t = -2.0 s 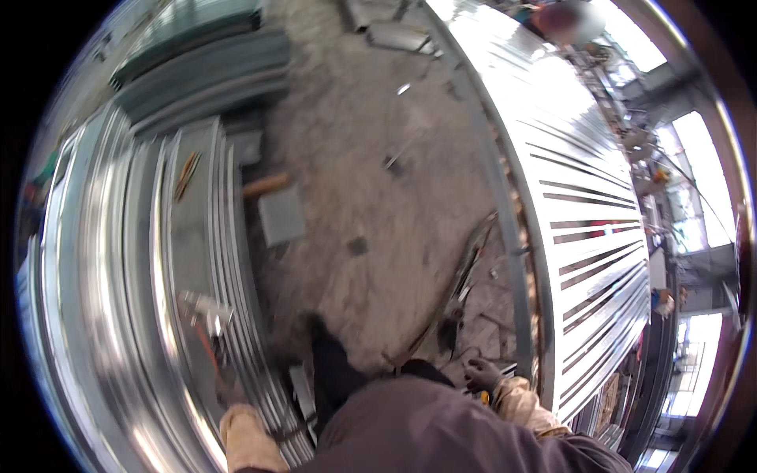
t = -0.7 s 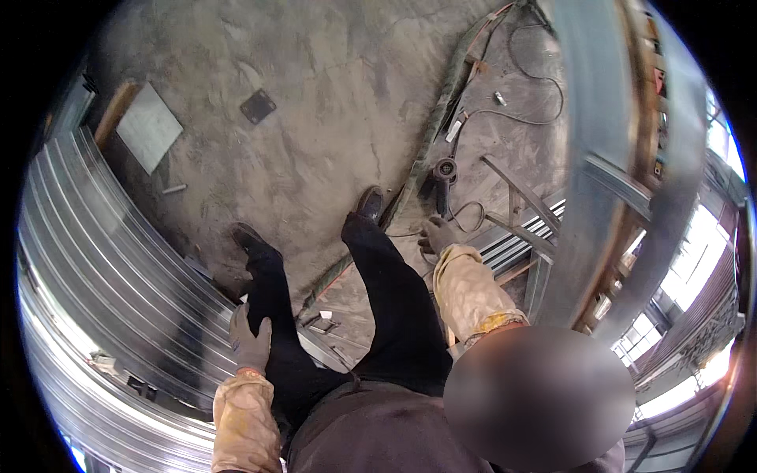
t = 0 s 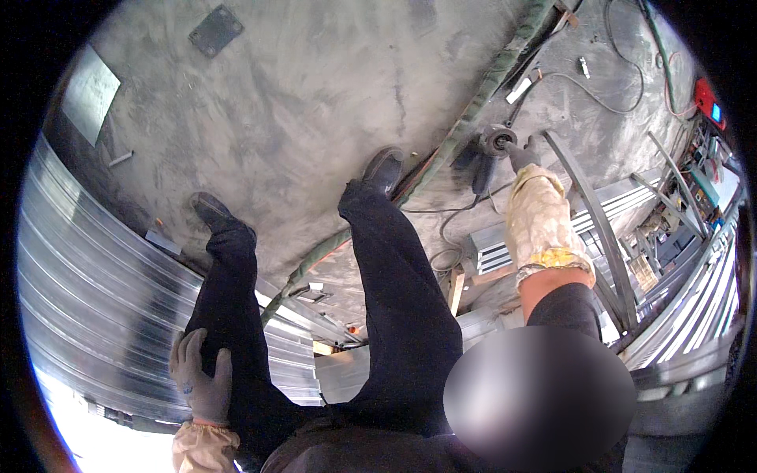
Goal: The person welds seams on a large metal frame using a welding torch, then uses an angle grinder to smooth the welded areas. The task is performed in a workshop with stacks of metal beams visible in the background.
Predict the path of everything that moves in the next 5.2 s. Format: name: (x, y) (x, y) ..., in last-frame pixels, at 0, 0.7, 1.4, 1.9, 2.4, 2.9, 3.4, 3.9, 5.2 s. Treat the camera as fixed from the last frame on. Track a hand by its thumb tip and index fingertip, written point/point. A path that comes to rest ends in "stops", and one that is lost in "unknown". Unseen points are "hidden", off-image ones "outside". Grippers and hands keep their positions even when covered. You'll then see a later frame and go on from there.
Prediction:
black and silver angle grinder: (490, 157) (483, 195) outside hidden hidden hidden hidden outside outside
left hand: (221, 353)/(201, 334) (221, 347)/(202, 326) outside unknown
right hand: (503, 143)/(530, 138) (489, 212)/(503, 205) unknown

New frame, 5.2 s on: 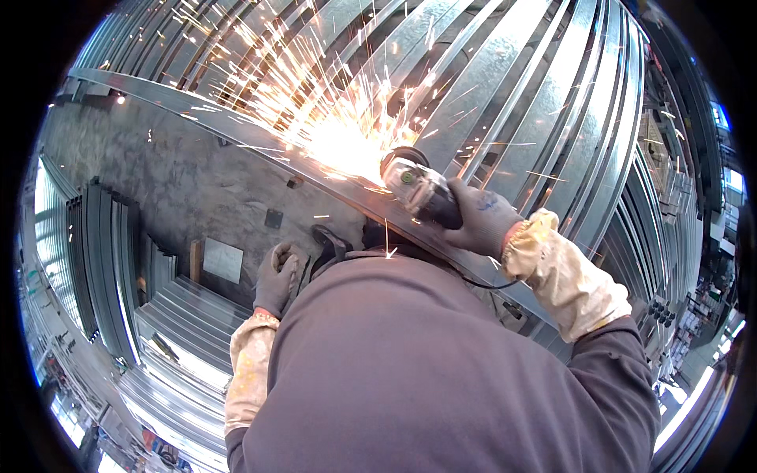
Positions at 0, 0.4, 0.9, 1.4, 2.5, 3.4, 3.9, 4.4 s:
black and silver angle grinder: (421, 193) (429, 196) (443, 204) (424, 194) (421, 192) (429, 197) (454, 214) (453, 208)
left hand: (294, 260)/(289, 248) (289, 273)/(285, 262) (284, 276)/(279, 269) (281, 277)/(277, 271) (288, 283)/(282, 276) (285, 282)/(279, 275) (274, 288)/(267, 278) (271, 274)/(264, 265)
right hand: (449, 229)/(453, 191) (457, 236)/(461, 199) (468, 245)/(472, 207) (455, 235)/(458, 195) (454, 233)/(457, 195) (455, 233)/(460, 196) (482, 250)/(484, 215) (472, 251)/(477, 216)

